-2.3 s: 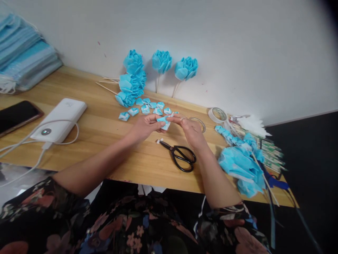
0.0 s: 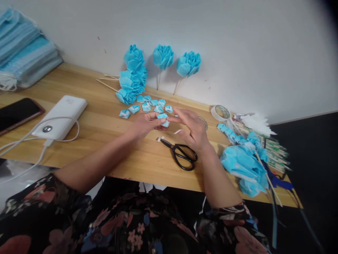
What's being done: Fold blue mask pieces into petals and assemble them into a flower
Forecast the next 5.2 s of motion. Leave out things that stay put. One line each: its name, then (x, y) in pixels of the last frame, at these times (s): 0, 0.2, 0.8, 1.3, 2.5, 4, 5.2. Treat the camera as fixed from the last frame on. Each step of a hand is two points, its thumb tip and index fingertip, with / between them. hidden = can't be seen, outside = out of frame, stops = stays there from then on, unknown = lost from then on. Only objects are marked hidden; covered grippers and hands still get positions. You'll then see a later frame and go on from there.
left hand: (168, 120)/(166, 120) (168, 118)/(166, 120) (167, 119)/(164, 123) (163, 114)/(161, 116) (164, 113)/(162, 114) (166, 115)/(164, 115) (168, 120)/(166, 121)
right hand: (176, 134)/(173, 106) (172, 137)/(171, 108) (182, 133)/(173, 107) (167, 136)/(161, 131) (168, 128)/(161, 119) (169, 127)/(161, 122) (172, 121)/(168, 123)

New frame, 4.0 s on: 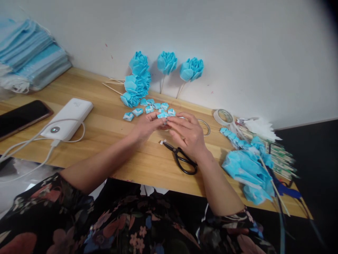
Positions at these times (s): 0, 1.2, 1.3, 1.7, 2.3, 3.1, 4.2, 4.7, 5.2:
folded blue mask petal: (163, 117) (166, 122) (167, 122) (166, 121) (165, 122) (173, 122) (168, 122) stops
left hand: (169, 119)/(167, 118) (170, 123)/(169, 124) (171, 123)/(168, 125) (169, 123)/(167, 124) (167, 122)/(167, 125) (174, 127)/(169, 128) (167, 122)/(166, 123) (169, 125)/(167, 128) (168, 125)/(167, 128)
right hand: (171, 131)/(164, 125) (175, 124)/(171, 126) (175, 124)/(172, 126) (172, 125)/(170, 127) (172, 126)/(169, 126) (171, 125)/(171, 111) (173, 126)/(173, 132) stops

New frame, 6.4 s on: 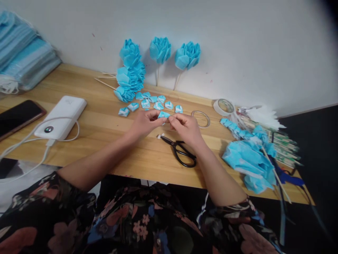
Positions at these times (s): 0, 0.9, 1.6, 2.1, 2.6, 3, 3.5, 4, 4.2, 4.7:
folded blue mask petal: (164, 116) (162, 118) (161, 119) (159, 113) (161, 115) (160, 113) (160, 113) (157, 109) stops
black scissors: (180, 149) (180, 149) (180, 149) (180, 149) (179, 149) (195, 135) (185, 123) (174, 121) (170, 123) (172, 124)
small white tape piece: (159, 136) (159, 136) (159, 136) (159, 136) (159, 136) (157, 128) (155, 117) (153, 106) (153, 112) (155, 112)
left hand: (167, 120)/(163, 123) (164, 118)/(161, 122) (165, 120)/(161, 123) (163, 114)/(161, 117) (164, 115)/(161, 117) (163, 111)/(159, 114) (164, 112)/(158, 117) (160, 110)/(157, 112) (160, 113)/(157, 113) (161, 115)/(159, 117)
right hand: (170, 118)/(170, 128) (167, 118)/(165, 119) (168, 118)/(164, 121) (177, 137)/(175, 132) (182, 155)/(176, 145) (191, 138)/(192, 122) (177, 129)/(178, 112) (163, 126)/(171, 106) (163, 126)/(167, 109) (166, 127)/(168, 110)

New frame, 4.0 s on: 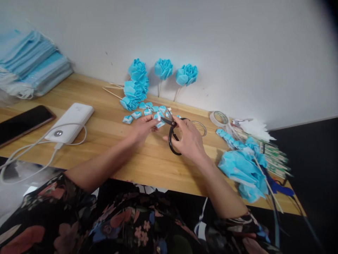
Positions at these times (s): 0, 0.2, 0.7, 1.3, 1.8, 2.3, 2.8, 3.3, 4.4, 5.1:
folded blue mask petal: (159, 119) (159, 119) (161, 119) (161, 120) (161, 121) (161, 121) (160, 124) (160, 124) (152, 116) (155, 118)
black scissors: (174, 131) (171, 132) (172, 133) (173, 133) (173, 131) (173, 131) (172, 132) (171, 133) (180, 152) (177, 153)
small white tape piece: (155, 116) (155, 121) (157, 122) (156, 120) (156, 121) (156, 121) (156, 120) (157, 119) (161, 141) (162, 140)
left hand: (162, 120)/(159, 122) (162, 122)/(159, 123) (162, 125)/(161, 126) (163, 124)/(161, 125) (165, 123)/(161, 126) (165, 125)/(162, 124) (164, 124)/(162, 126) (164, 124)/(163, 126) (155, 111)/(148, 114) (158, 113)/(150, 116)
right hand: (164, 135)/(171, 116) (164, 135)/(168, 119) (167, 135)/(169, 120) (166, 137)/(169, 121) (166, 137)/(169, 120) (167, 137)/(169, 121) (167, 138)/(168, 123) (167, 137)/(168, 124) (181, 154)/(175, 139) (171, 139)/(171, 141)

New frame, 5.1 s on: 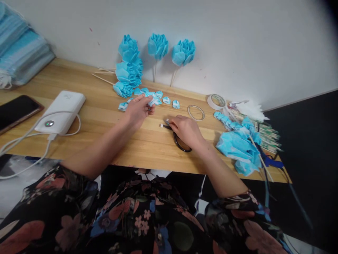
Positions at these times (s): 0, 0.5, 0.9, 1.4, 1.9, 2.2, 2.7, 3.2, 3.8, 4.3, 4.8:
folded blue mask petal: (153, 102) (153, 102) (153, 101) (124, 70) (122, 70) (116, 67) (110, 64) (147, 91) (154, 99) (157, 102) (161, 111)
tiny blue mask scrap: hidden hidden (172, 122) (138, 116) (132, 116) (120, 120) stops
small white tape piece: (161, 126) (161, 126) (161, 126) (161, 126) (161, 126) (161, 126) (161, 126) (161, 126) (161, 126) (167, 119) (175, 110)
left hand: (155, 96)/(147, 100) (156, 96)/(146, 101) (155, 94)/(146, 99) (123, 68)/(122, 74) (123, 67)/(120, 74) (115, 64)/(114, 71) (108, 61)/(108, 68) (151, 84)/(142, 94) (157, 96)/(149, 102) (159, 97)/(152, 104) (164, 106)/(160, 114)
right hand: (170, 123)/(170, 126) (173, 124)/(170, 126) (174, 122)/(174, 124) (140, 115)/(137, 119) (139, 118)/(138, 122) (139, 119)/(134, 120) (139, 111)/(126, 114) (175, 112)/(173, 116) (166, 128)/(162, 128) (164, 125)/(162, 127) (176, 111)/(175, 112)

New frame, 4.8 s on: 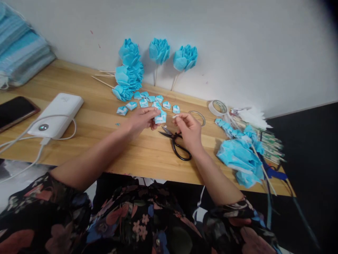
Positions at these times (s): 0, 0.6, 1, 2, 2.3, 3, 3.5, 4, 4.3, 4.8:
small white tape piece: (175, 116) (168, 114) (176, 111) (175, 111) hidden hidden hidden hidden hidden hidden
left hand: (164, 112)/(159, 120) (166, 113)/(161, 125) (169, 122)/(164, 124) (167, 122)/(162, 126) (165, 121)/(160, 125) (166, 121)/(161, 125) (166, 120)/(162, 125) (165, 117)/(160, 123) stops
right hand: (176, 117)/(175, 118) (166, 114)/(165, 108) (176, 112)/(170, 107) (175, 114)/(172, 109) (176, 117)/(173, 118) (172, 120)/(167, 121) (171, 120)/(165, 120) (180, 115)/(176, 103) (169, 122)/(169, 106) (172, 119)/(169, 107)

